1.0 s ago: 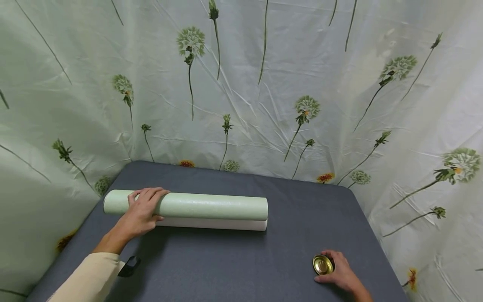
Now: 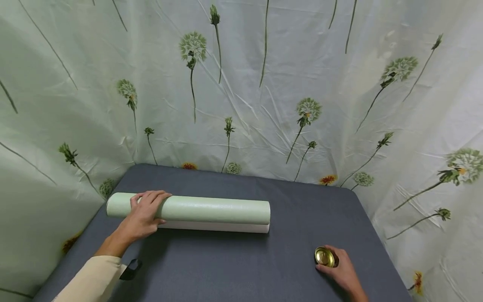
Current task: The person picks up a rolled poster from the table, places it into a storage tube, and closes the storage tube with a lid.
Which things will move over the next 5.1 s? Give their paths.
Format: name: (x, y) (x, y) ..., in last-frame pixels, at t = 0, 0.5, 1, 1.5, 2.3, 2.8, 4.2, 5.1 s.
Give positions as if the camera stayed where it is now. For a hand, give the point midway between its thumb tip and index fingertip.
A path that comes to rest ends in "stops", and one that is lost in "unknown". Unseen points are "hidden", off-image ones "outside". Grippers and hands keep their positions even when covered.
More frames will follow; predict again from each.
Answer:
round gold metal lid: (326, 257) (314, 248) (300, 235) (291, 228) (278, 217) (274, 214) stops
right hand: (319, 258) (309, 248) (295, 235) (289, 229) (276, 217) (270, 216) stops

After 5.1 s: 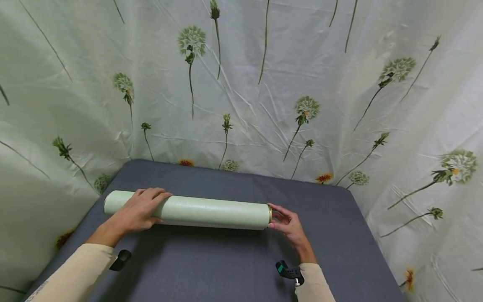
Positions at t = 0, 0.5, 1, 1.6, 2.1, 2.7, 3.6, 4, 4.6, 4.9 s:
pale green storage tube: (187, 210) (188, 213) (187, 212) (188, 211) (186, 212) (187, 212) (190, 217) (190, 219) (189, 219) (191, 223)
left hand: (163, 210) (164, 213) (162, 212) (166, 211) (164, 213) (165, 213) (169, 218) (170, 220) (170, 220) (172, 224)
right hand: (266, 216) (267, 217) (266, 217) (266, 219) (265, 219) (266, 220) (263, 221) (251, 226) (244, 224) (245, 229)

